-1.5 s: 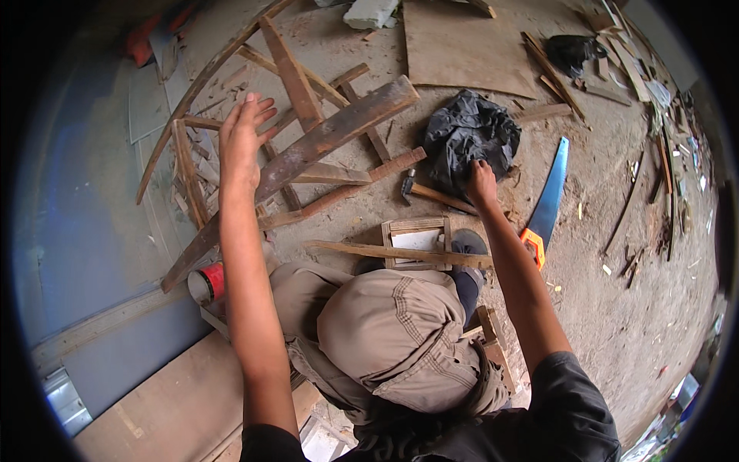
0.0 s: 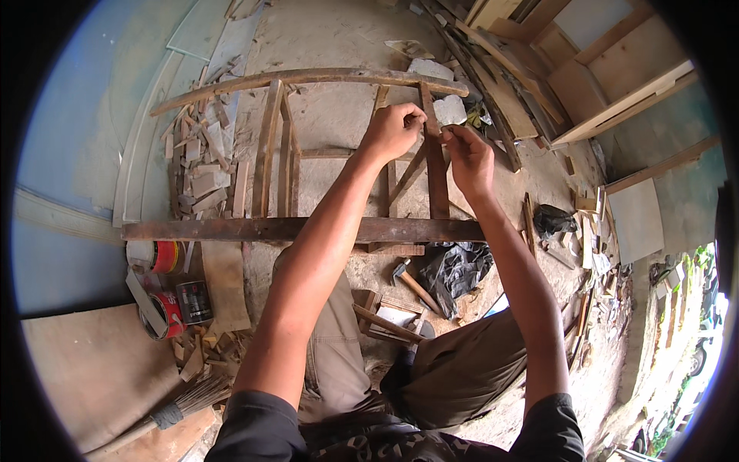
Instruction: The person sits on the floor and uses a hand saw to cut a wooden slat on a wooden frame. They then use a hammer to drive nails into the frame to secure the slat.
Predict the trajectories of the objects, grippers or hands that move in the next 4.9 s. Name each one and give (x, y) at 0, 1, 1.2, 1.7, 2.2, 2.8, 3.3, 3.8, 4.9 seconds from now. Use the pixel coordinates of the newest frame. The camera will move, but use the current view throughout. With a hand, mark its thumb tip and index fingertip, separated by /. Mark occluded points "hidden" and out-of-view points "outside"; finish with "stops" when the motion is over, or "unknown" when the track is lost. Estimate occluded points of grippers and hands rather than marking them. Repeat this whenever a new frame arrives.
claw hammer with wooden handle: (415, 285) (415, 285) (415, 285) (415, 285) (415, 285) (406, 279) (426, 279) (501, 315) (484, 154)
small metal nail: (439, 131) (448, 127) (448, 127) (448, 128) (438, 133) (417, 122) (429, 128) (432, 127) (449, 125)
left hand: (422, 121)/(422, 120) (436, 120)/(440, 122) (436, 119)/(440, 121) (445, 141)/(449, 127) (432, 136)/(430, 129) (418, 129)/(415, 123) (431, 134)/(433, 130) (431, 133)/(432, 130) (448, 136)/(444, 131)
right hand: (446, 135)/(447, 130) (458, 133)/(458, 128) (458, 133)/(458, 127) (449, 133)/(453, 130) (562, 220)/(553, 217) (417, 293)/(420, 288) (429, 288)/(440, 280) (514, 340)/(514, 335) (502, 200)/(499, 215)

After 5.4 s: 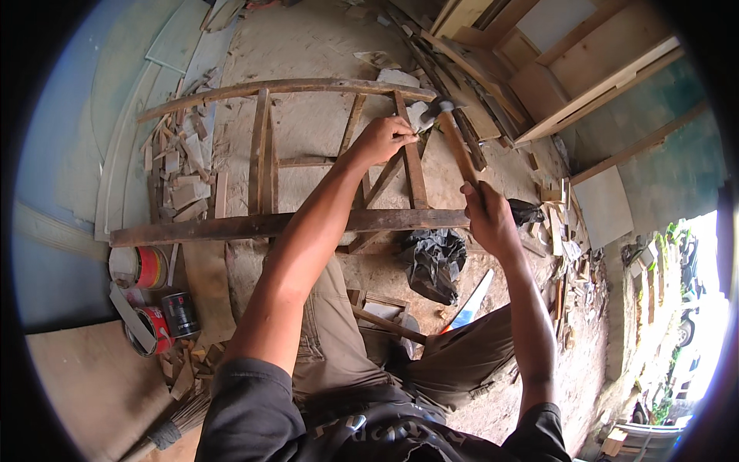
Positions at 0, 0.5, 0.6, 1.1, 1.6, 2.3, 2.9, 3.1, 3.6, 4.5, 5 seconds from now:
claw hammer with wooden handle: (457, 148) (462, 142) (470, 140) (467, 144) (473, 139) (479, 134) (473, 137) (470, 146) (486, 159) (477, 113) (455, 135)
left hand: (416, 140)/(415, 136) (413, 140)/(411, 135) (412, 140)/(408, 138) (408, 139)/(406, 137) (408, 139)/(406, 137) (412, 140)/(407, 137) (411, 145)/(408, 140) (412, 143)/(413, 138) (415, 100)/(413, 119) (388, 102)/(410, 124) (383, 102)/(406, 120)
right hand: (469, 189)/(473, 203) (467, 183)/(470, 193) (467, 185)/(468, 193) (464, 181)/(466, 192) (465, 181)/(467, 192) (472, 179)/(474, 192) (471, 179)/(475, 192) (466, 185)/(468, 196) (473, 209)/(472, 218) (485, 179)/(488, 195) (475, 191)/(482, 202)

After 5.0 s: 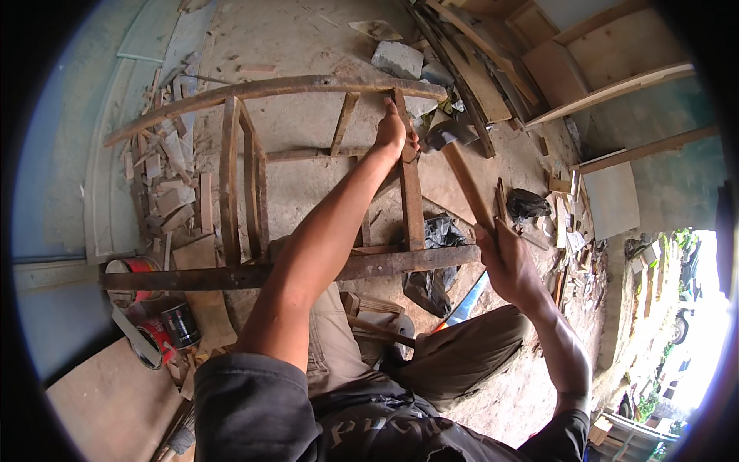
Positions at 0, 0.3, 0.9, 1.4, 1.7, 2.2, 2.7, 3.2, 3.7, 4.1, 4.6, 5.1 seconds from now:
claw hammer with wooden handle: (465, 182) (465, 185) (472, 184) (485, 174) (511, 163) (479, 183) (482, 177) (504, 178) (488, 172) (464, 188) (470, 187) (550, 163)
left hand: (382, 96)/(408, 117) (389, 94)/(412, 117) (393, 96)/(412, 118) (387, 97)/(412, 115) (389, 98)/(413, 121) (394, 98)/(417, 122) (404, 115)/(432, 159) (403, 118)/(405, 133) (426, 109)/(428, 124) (431, 107)/(428, 115) (426, 109)/(424, 123) (424, 108)/(420, 120)
right hand: (481, 233)/(488, 242) (484, 229)/(490, 236) (480, 235)/(488, 242) (483, 234)/(491, 241) (497, 225)/(499, 233) (475, 242)/(484, 244) (464, 218)/(466, 228) (481, 214)/(471, 232) (494, 216)/(468, 232) (474, 236)/(465, 255) (483, 237)/(481, 248) (539, 231)/(506, 249)

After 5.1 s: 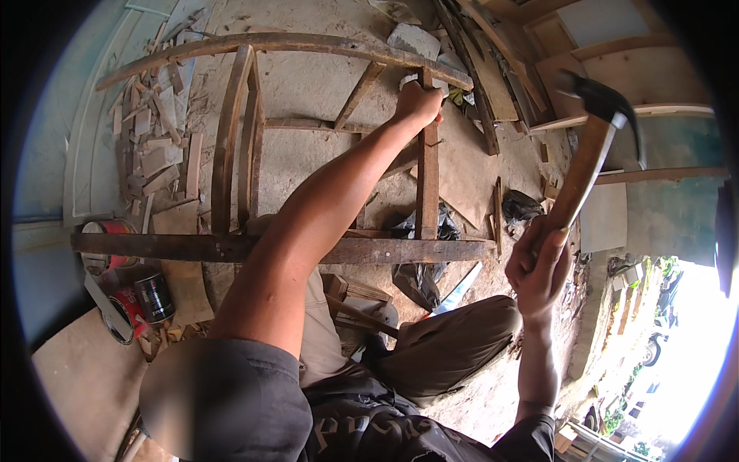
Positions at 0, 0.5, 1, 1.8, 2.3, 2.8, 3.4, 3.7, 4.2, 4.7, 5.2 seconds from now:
claw hammer with wooden handle: (583, 167) (496, 184) (535, 168) (522, 178) (526, 180) (503, 167) (558, 160) (508, 178) (471, 188) (473, 187) (482, 181)
left hand: (445, 91)/(438, 102) (442, 98)/(443, 110) (438, 98)/(439, 108) (437, 103)/(426, 122) (436, 106)/(426, 134) (445, 101)/(442, 112) (427, 80)/(436, 111) (422, 80)/(434, 111) (427, 91)/(422, 104) (424, 92)/(427, 116) (424, 94)/(435, 130)
right hand: (566, 234)/(524, 248) (501, 235)/(488, 255) (529, 229)/(503, 256) (496, 214)/(478, 233) (503, 216)/(481, 236) (504, 216)/(471, 228) (552, 228)/(515, 244) (512, 233)/(487, 260) (478, 236)/(465, 260) (479, 234)/(461, 258) (488, 228)/(466, 253)

